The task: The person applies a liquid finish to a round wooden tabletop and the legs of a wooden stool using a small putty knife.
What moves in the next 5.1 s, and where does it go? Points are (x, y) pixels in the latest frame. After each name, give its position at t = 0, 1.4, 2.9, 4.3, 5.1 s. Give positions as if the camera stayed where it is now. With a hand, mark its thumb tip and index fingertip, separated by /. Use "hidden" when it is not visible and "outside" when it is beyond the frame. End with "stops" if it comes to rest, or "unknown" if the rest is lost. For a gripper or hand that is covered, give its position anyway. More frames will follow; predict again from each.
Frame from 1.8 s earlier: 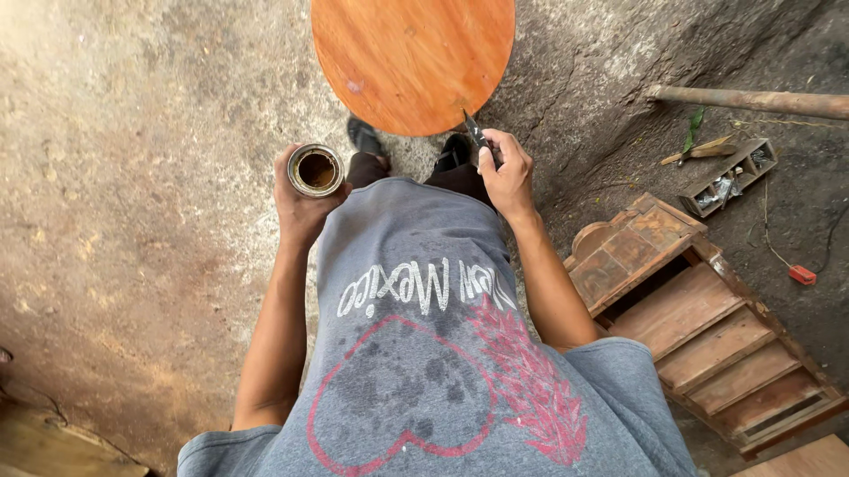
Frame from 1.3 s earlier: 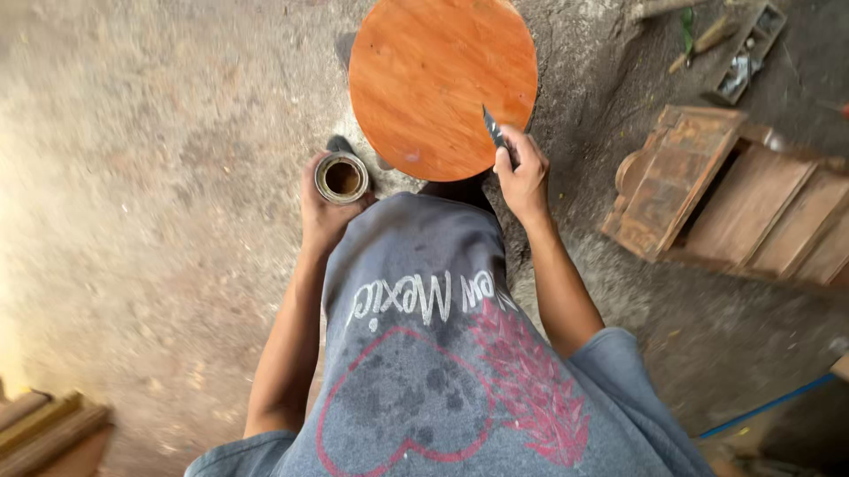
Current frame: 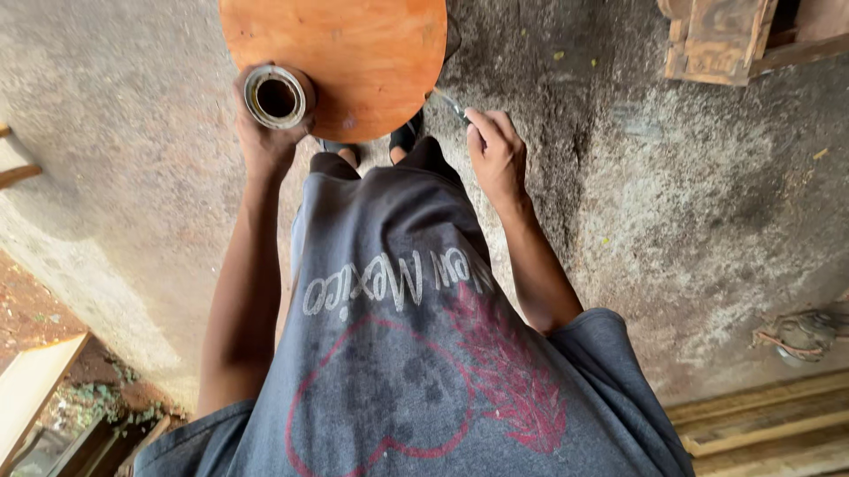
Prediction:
small open metal can: (277, 97) (333, 118) (370, 111) stops
small black-handled putty knife: (458, 110) (513, 174) (474, 119) (473, 118) (466, 112)
left hand: (313, 117)/(265, 67) (367, 158)/(348, 110) (401, 152)/(365, 79) (406, 158)/(374, 84) (402, 158)/(373, 85)
right hand: (473, 130)/(472, 114) (515, 188)/(524, 168) (483, 150)/(482, 119) (478, 152)/(480, 124) (473, 141)/(473, 117)

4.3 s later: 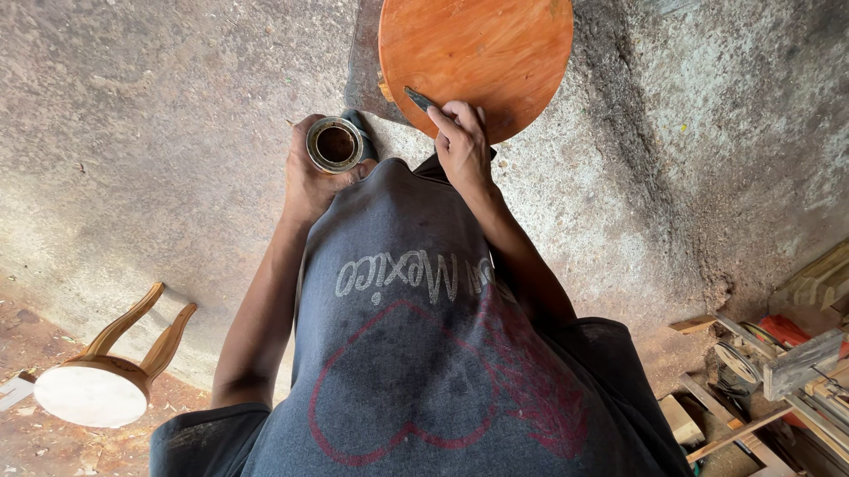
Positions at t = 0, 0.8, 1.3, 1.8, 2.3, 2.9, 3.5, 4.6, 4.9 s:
small open metal can: (334, 144) (336, 144) (331, 144) (328, 148) (323, 150) (323, 147) (321, 146) (322, 142) (317, 149)
small black-handled putty knife: (426, 103) (419, 100) (426, 97) (422, 107) (416, 102) (413, 94) (417, 96) (413, 95) (499, 122)
right hand: (445, 130)/(433, 106) (437, 122)/(426, 102) (443, 124)/(434, 102) (442, 131)/(430, 105) (437, 125)/(425, 102) (433, 121)/(421, 96) (432, 126)/(424, 102) (431, 119)/(424, 96) (498, 140)/(501, 122)

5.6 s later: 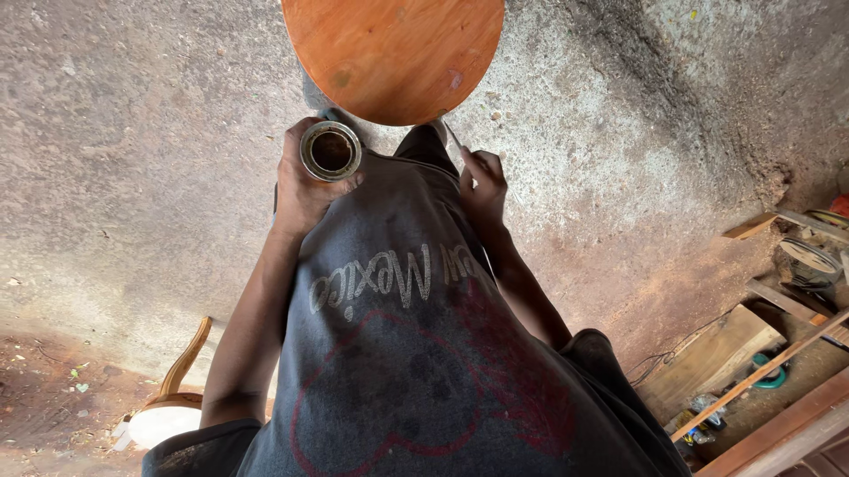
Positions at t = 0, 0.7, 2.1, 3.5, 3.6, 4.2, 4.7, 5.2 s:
small open metal can: (330, 151) (343, 144) (374, 153) (158, 110) (165, 113) (197, 145) outside outside
small black-handled putty knife: (458, 144) (453, 138) (455, 107) outside outside outside outside outside
left hand: (365, 177)/(319, 120) (376, 174)/(334, 116) (393, 181)/(370, 124) (202, 114)/(98, 100) (213, 123)/(107, 108) (208, 108)/(144, 161) outside/(189, 3) outside/(100, 20)
right hand: (468, 164)/(463, 145) (469, 152)/(466, 132) (475, 128)/(464, 106) outside outside outside outside outside

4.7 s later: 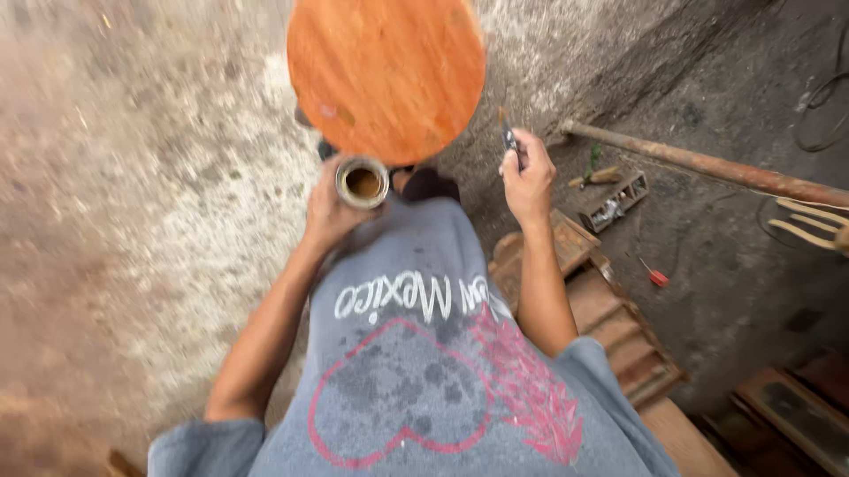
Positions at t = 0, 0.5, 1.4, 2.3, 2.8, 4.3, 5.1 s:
small open metal can: (361, 183) (364, 140) (364, 141) (377, 140) stops
small black-handled putty knife: (511, 139) (485, 108) (478, 90) (474, 88) (467, 88) (447, 36) (449, 44)
left hand: (382, 208)/(353, 157) (393, 150)/(342, 115) (397, 137)/(335, 122) (404, 144)/(346, 122) (296, 220)/(307, 196) (408, 146)/(351, 127) (409, 146)/(353, 127)
right hand: (512, 153)/(515, 134) (493, 118)/(484, 102) (498, 93)/(481, 78) (493, 92)/(474, 78) (483, 91)/(467, 77) (472, 46)/(455, 35) (468, 52)/(448, 40)

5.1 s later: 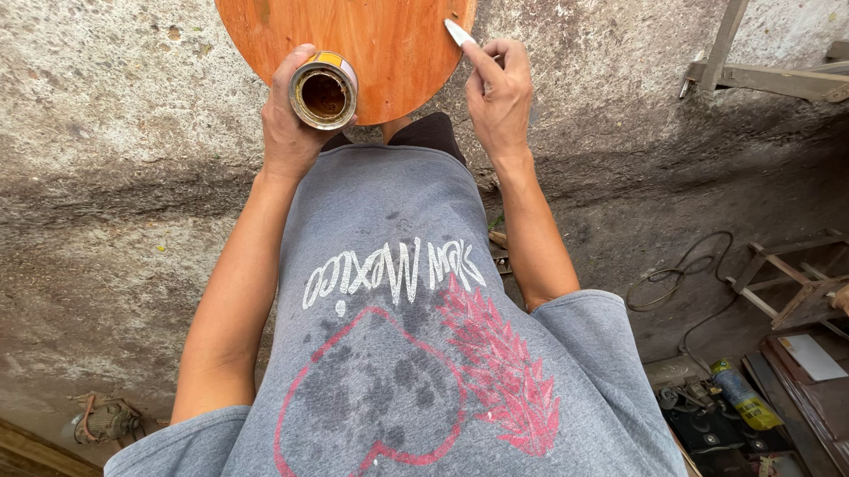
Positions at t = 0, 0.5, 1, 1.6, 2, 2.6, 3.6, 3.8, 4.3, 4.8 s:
small open metal can: (324, 93) (322, 95) (318, 94) (301, 87) (209, 91) (314, 64) (384, 46) (381, 52) stops
small black-handled putty knife: (464, 40) (465, 28) (450, 30) (476, 58) (480, 69) (438, 80) (473, 117) (463, 103) (453, 98) (459, 108)
left hand: (363, 117)/(308, 54) (361, 117)/(307, 56) (357, 118)/(302, 55) (339, 112)/(283, 56) (269, 120)/(186, 60) (345, 104)/(312, 18) (392, 75)/(404, 13) (386, 79)/(402, 21) (386, 79)/(397, 13) (385, 78)/(397, 8)
right hand: (476, 63)/(467, 36) (479, 59)/(468, 34) (470, 54)/(456, 31) (484, 86)/(486, 46) (486, 98)/(489, 66) (447, 107)/(445, 84) (472, 142)/(479, 124) (463, 134)/(469, 115) (459, 125)/(461, 104) (464, 135)/(465, 116)

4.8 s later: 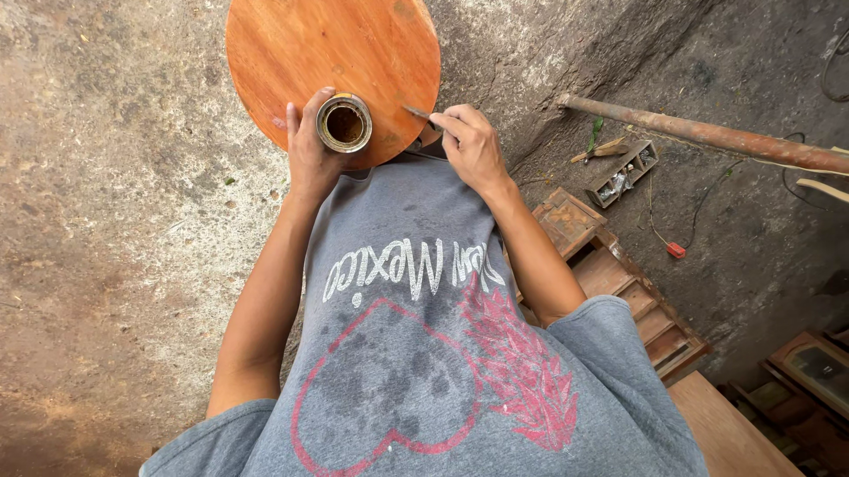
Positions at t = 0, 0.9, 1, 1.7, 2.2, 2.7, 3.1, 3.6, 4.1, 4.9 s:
small open metal can: (344, 123) (350, 119) (365, 119) (345, 104) (340, 116) (331, 121) (327, 120) stops
small black-handled putty knife: (424, 115) (425, 120) (422, 125) (468, 107) (436, 81) (427, 92) (418, 84) (411, 76) (402, 67) (427, 62)
left hand: (361, 139)/(328, 92) (366, 133)/(332, 89) (377, 136)/(348, 88) (367, 120)/(324, 82) (358, 119)/(315, 93) (352, 122)/(310, 101) (355, 124)/(307, 105) stops
right hand: (445, 131)/(433, 118) (445, 131)/(432, 113) (445, 139)/(434, 119) (482, 117)/(473, 99) (458, 89)/(441, 77) (449, 96)/(426, 87) (439, 89)/(418, 86) (434, 83)/(411, 78) (425, 73)/(407, 67) (447, 66)/(429, 58)

